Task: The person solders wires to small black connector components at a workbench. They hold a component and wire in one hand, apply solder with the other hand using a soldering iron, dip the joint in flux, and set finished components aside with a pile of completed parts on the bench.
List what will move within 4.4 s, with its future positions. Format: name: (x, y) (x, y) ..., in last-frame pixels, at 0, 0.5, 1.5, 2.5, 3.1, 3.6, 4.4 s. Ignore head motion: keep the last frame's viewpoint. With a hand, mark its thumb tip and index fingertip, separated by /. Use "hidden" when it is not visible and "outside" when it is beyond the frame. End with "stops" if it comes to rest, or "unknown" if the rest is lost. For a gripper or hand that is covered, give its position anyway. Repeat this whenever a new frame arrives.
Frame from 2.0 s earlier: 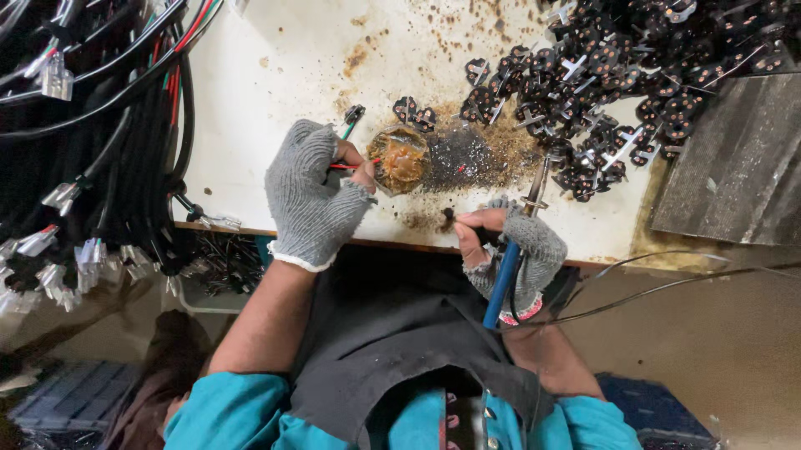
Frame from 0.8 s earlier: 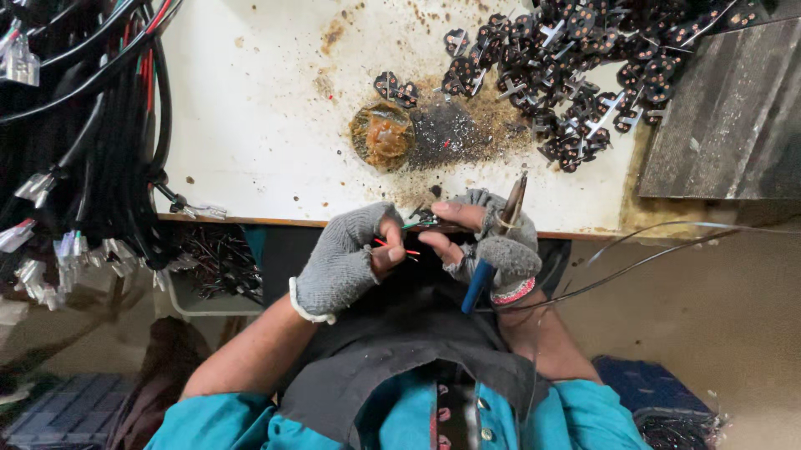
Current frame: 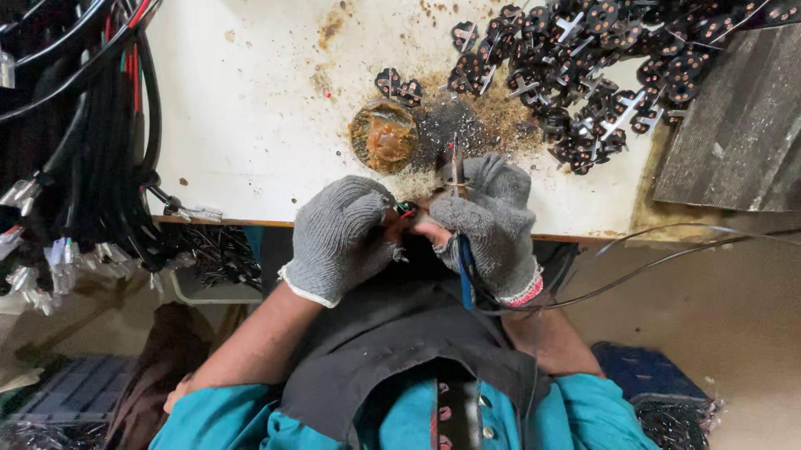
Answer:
blue-handled soldering iron: (461, 230) (460, 230) (468, 279) (475, 277) (469, 277) (471, 279) (563, 199)
right hand: (413, 226)/(434, 208) (422, 222)/(431, 218) (450, 260)/(437, 251) (450, 270)/(442, 257) (449, 261)/(439, 257) (448, 264)/(439, 256) (522, 159)/(537, 155)

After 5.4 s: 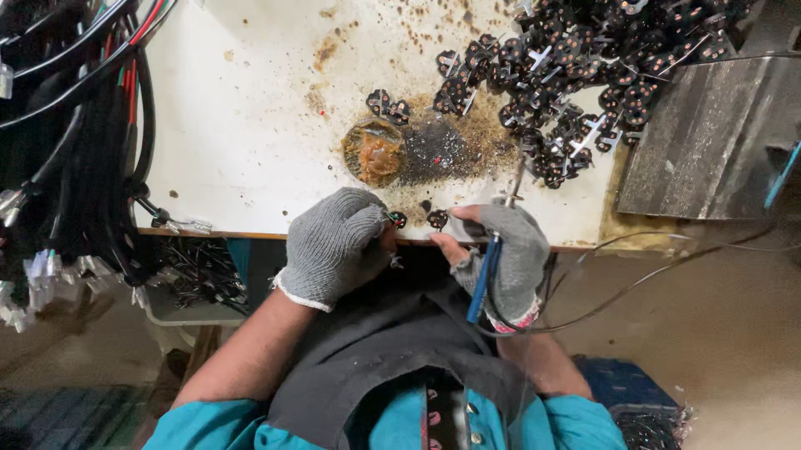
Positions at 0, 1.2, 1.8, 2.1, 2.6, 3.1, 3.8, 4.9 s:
blue-handled soldering iron: (496, 243) (450, 250) (474, 232) (471, 230) (474, 228) (462, 251) (457, 231) (489, 246)
round black connector: (437, 219) (430, 207) (426, 220) (416, 217) (426, 213) (434, 199) stops
right hand: (442, 234)/(463, 216) (427, 251)/(433, 215) (424, 218)/(449, 205) (423, 218)/(454, 202) (426, 210)/(459, 198) (410, 238)/(433, 237) (436, 215)/(427, 191) (427, 245)/(438, 222)

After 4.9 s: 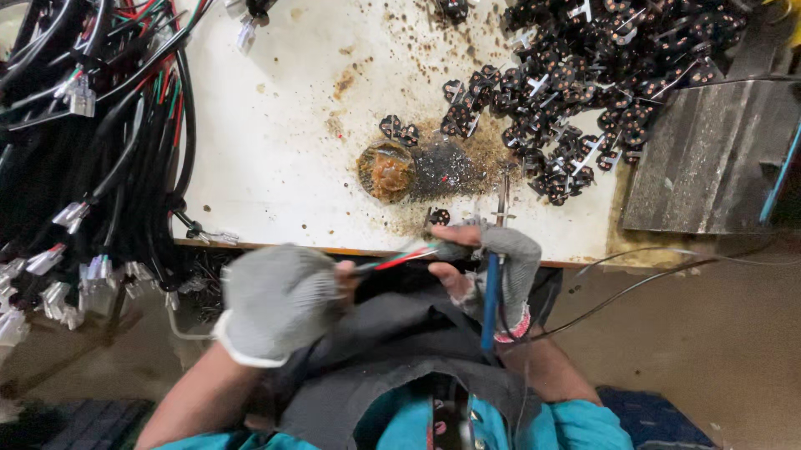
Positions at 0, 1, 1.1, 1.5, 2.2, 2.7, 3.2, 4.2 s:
blue-handled soldering iron: (494, 262) (488, 260) (488, 261) (486, 259) (495, 251) (476, 254) (495, 275) (469, 302)
round black connector: (438, 216) (438, 216) (438, 216) (438, 216) (439, 217) (435, 225) (410, 233) (413, 234)
black cable with red and green wires: (373, 266) (392, 264) (392, 264) (392, 264) (325, 190) (323, 208) (388, 246) (393, 248)
left hand: (348, 278)/(332, 293) (405, 267)/(399, 261) (404, 269)/(398, 262) (404, 272)/(403, 262) (356, 192)/(342, 191) (356, 202)/(344, 205) (400, 248)/(393, 246) (403, 253)/(386, 245)
right hand: (435, 261)/(445, 239) (427, 261)/(452, 244) (426, 258)/(449, 245) (429, 259)/(450, 249) (450, 228)/(460, 216) (438, 240)/(455, 242) (453, 293)/(459, 253) (442, 292)/(441, 275)

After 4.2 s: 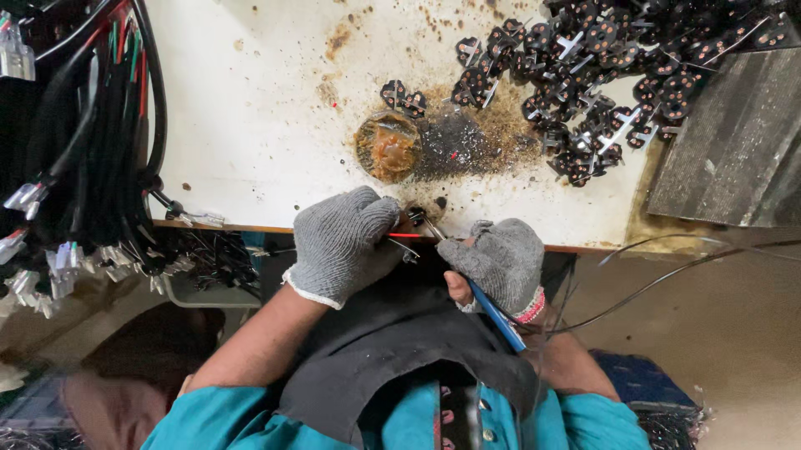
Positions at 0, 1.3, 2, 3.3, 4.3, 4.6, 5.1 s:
blue-handled soldering iron: (474, 285) (482, 288) (466, 285) (488, 240) (488, 253) (488, 247) (493, 246)
right hand: (445, 274)/(445, 256) (455, 278)/(452, 258) (441, 269)/(458, 281) (446, 228)/(445, 219) (422, 259)/(433, 241) (418, 246)/(430, 230) (428, 247)/(435, 237)

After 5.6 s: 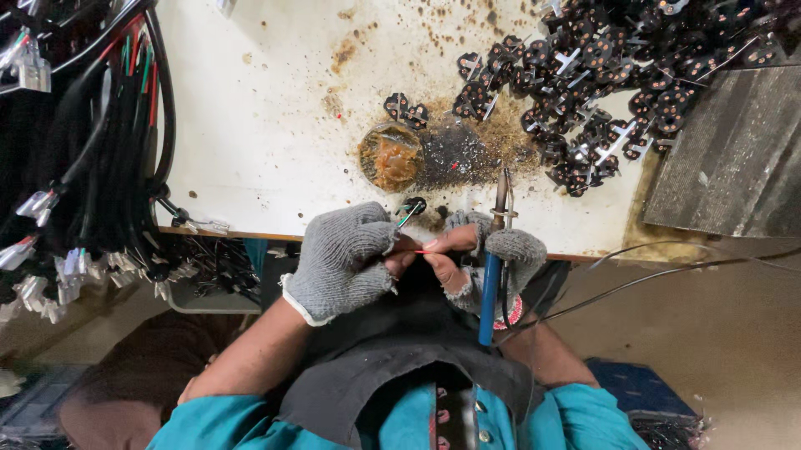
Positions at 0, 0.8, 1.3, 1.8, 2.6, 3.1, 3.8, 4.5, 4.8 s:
blue-handled soldering iron: (494, 257) (493, 269) (503, 248) (498, 248) (489, 260) (463, 246) (463, 246) (476, 287) (466, 289)
round black connector: (414, 205) (403, 215) (334, 111) (331, 113) (438, 241) (416, 221) stops
black cable with red and green wires: (398, 239) (393, 253) (325, 158) (323, 159) (404, 254) (397, 221) (401, 216) stops
left hand: (401, 263)/(405, 247) (407, 269)/(389, 266) (362, 173)/(343, 173) (360, 166)/(341, 171) (416, 295)/(399, 282) (398, 243)/(392, 228) (409, 227)/(397, 224) stops
right hand: (432, 260)/(438, 247) (438, 267)/(441, 262) (450, 226)/(468, 222) (447, 225)/(458, 223) (434, 246)/(443, 236) (422, 233)/(437, 226) (425, 236)/(434, 211) (449, 275)/(448, 258) (443, 267)/(451, 277)

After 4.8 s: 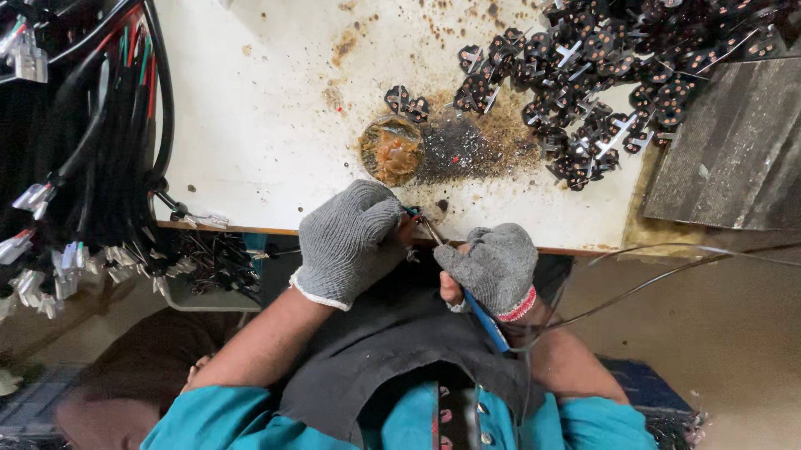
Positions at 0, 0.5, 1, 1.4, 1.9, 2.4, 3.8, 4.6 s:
blue-handled soldering iron: (464, 285) (460, 282) (477, 280) (457, 284) (457, 283) (477, 286) (547, 207) (502, 223)
right hand: (441, 263)/(450, 273) (440, 266)/(441, 267) (454, 266)/(450, 246) (436, 268)/(448, 278) (439, 273)/(442, 266) (452, 274)/(448, 255) (512, 184)/(526, 151) (468, 214)/(471, 204)

